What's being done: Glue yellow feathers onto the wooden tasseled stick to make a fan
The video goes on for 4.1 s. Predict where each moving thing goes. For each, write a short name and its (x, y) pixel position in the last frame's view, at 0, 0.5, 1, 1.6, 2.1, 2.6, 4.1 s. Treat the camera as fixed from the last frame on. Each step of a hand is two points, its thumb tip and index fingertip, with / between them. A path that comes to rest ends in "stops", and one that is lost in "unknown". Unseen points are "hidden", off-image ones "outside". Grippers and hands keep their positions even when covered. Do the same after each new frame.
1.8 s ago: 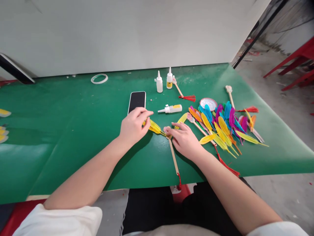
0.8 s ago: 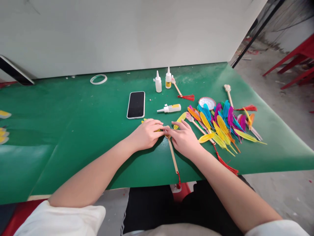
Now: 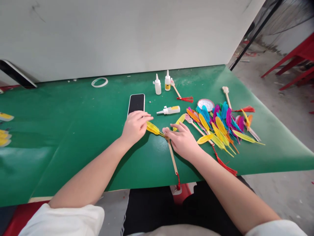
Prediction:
white glue bottle with yellow label: (170, 110) (170, 110) (170, 110) (170, 110) (170, 110) (170, 110) (197, 112)
golden yellow feather: (205, 139) (205, 139) (205, 139) (205, 139) (207, 141) (206, 133) (165, 158)
left hand: (145, 121)/(152, 119) (150, 121)/(150, 112) (152, 121)/(152, 114) (157, 127)/(160, 121) (166, 140)/(173, 134) (167, 142)/(175, 138) (163, 148)/(171, 147)
right hand: (171, 137)/(164, 132) (171, 138)/(163, 131) (171, 138)/(163, 132) (169, 139)/(161, 133) (207, 140)/(203, 136) (204, 131)/(204, 133) (190, 114)/(193, 108)

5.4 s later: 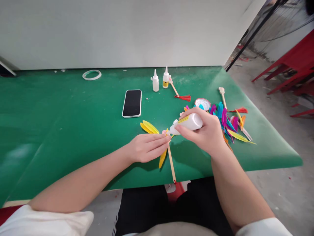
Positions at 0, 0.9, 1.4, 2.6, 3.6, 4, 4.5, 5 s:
white glue bottle with yellow label: (187, 123) (189, 116) (187, 115) (188, 116) (188, 121) (187, 122) (191, 109) (168, 117)
right hand: (175, 127)/(182, 122) (189, 106)/(187, 112) (187, 104)/(186, 115) (187, 106)/(186, 113) (178, 120)/(182, 119) (176, 122)/(180, 121) (185, 107)/(189, 106) (169, 120)/(168, 114)

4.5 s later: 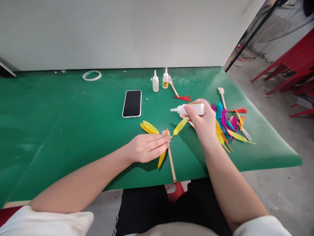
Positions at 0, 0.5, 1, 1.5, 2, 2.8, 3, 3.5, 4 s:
white glue bottle with yellow label: (190, 109) (168, 117) (169, 113) stops
golden yellow feather: (162, 157) (162, 156) (165, 152) (170, 131) (183, 117) (177, 124) stops
left hand: (164, 147)/(168, 147) (163, 147)/(169, 145) (160, 142)/(168, 139) (156, 132)/(162, 122) (155, 133)/(161, 127) (165, 149)/(169, 144) (165, 149)/(169, 144) (167, 149)/(170, 142) (168, 149)/(170, 142)
right hand: (185, 108)/(188, 106) (169, 120)/(167, 114) (177, 123)/(169, 118) (173, 132)/(167, 132) (183, 116)/(185, 116) (175, 123)/(178, 123) (175, 124)/(177, 123) (175, 125)/(178, 125) (184, 116)/(184, 116)

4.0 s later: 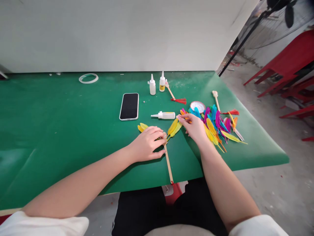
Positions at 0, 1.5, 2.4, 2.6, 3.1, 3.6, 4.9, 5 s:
golden yellow feather: (173, 127) (174, 126) (175, 126) (177, 122) (191, 132) (174, 124) (171, 110) (171, 110)
golden yellow feather: hidden hidden hidden hidden hidden (211, 126) (180, 110) (179, 110)
left hand: (165, 150)/(167, 144) (164, 150)/(167, 143) (164, 150)/(169, 142) (164, 150)/(169, 143) (172, 139)/(175, 135) (178, 130)/(177, 132) (175, 119)/(174, 120) (175, 119)/(174, 120)
right hand: (180, 118)/(180, 118) (171, 126)/(174, 114) (174, 123)/(174, 113) (177, 119)/(178, 109) (195, 125)/(193, 117) (212, 123)/(214, 121) (179, 114)/(179, 115) (178, 114)/(179, 115)

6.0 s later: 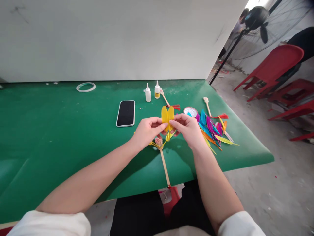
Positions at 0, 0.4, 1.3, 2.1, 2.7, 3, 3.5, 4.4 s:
golden yellow feather: (165, 117) (165, 117) (172, 128) (170, 132) stops
golden yellow feather: (171, 117) (171, 116) hidden hidden hidden hidden (182, 136) (182, 136)
left hand: (170, 124)/(169, 126) (169, 125)/(168, 126) (161, 137)/(160, 140) (164, 159)/(162, 154) stops
right hand: (170, 121)/(172, 121) (170, 121)/(173, 121) (169, 127)/(171, 131) (168, 130)/(171, 134) (167, 129)/(170, 130) (169, 129)/(168, 128) (168, 128)/(165, 129) (169, 129)/(166, 130)

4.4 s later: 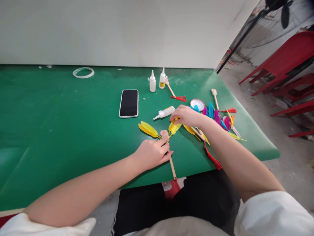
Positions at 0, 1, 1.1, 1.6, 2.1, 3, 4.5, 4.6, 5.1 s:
left hand: (171, 152)/(166, 148) (171, 151)/(169, 144) (171, 151)/(170, 142) (171, 150)/(170, 140) (170, 150)/(171, 141) (170, 150)/(169, 143) (171, 149)/(168, 139) (171, 149)/(168, 138) (165, 140)/(168, 136)
right hand: (175, 122)/(171, 122) (174, 122)/(173, 124) (174, 123)/(173, 124) (177, 118)/(177, 119) (182, 118)/(182, 118) (173, 126)/(172, 125) (184, 121)/(182, 121) (183, 121)/(181, 121) (170, 137)/(179, 147)

